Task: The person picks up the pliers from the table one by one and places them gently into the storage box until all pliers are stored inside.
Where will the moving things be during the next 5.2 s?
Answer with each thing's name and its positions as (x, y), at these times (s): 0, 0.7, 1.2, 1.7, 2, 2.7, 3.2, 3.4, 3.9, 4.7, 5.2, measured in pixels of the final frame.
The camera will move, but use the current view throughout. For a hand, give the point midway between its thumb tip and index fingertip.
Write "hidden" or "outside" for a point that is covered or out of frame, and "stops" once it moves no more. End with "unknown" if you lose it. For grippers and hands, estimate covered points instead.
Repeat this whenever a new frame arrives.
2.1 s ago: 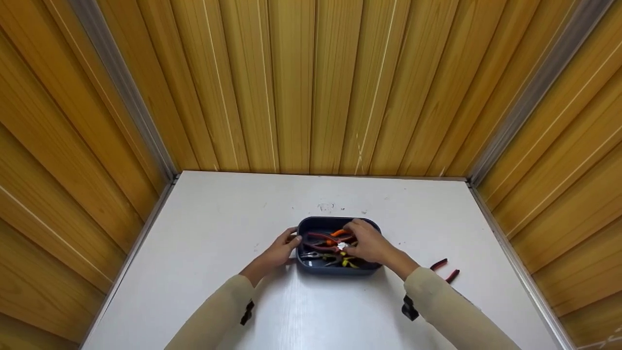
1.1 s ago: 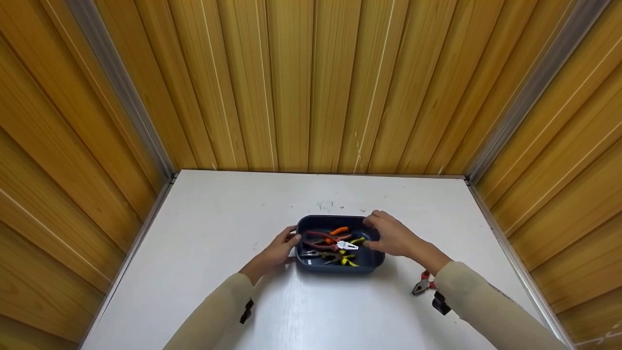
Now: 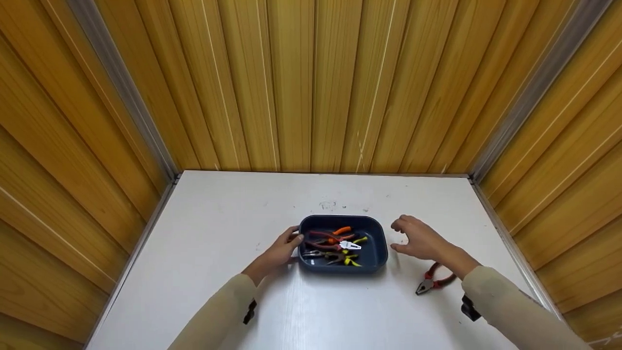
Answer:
red and black handled pliers: (432, 281) (432, 281) (432, 281) (432, 280) (434, 280) (427, 278) (413, 265) (408, 264) (408, 259) stops
right hand: (397, 242) (415, 252) (423, 259) (434, 270) (438, 275) (438, 280) (424, 272) (422, 269) stops

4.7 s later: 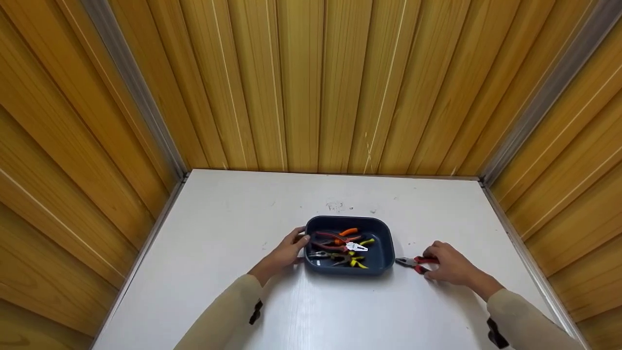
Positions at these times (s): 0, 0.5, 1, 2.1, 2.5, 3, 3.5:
red and black handled pliers: (417, 263) (416, 263) (414, 251) (414, 237) (411, 235) (403, 235) (394, 237)
right hand: (428, 271) (426, 270) (424, 260) (424, 245) (420, 244) (412, 244) (404, 244)

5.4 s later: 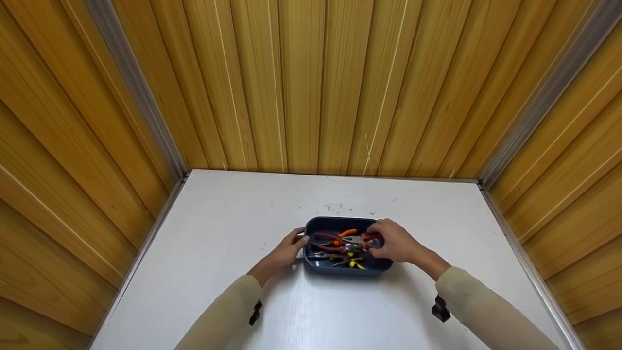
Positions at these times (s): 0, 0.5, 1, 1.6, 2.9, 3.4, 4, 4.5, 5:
red and black handled pliers: (363, 241) (359, 246) (354, 253) (351, 257) stops
right hand: (373, 246) (368, 250) (362, 256) (359, 258) (361, 259) (364, 260) (366, 258) stops

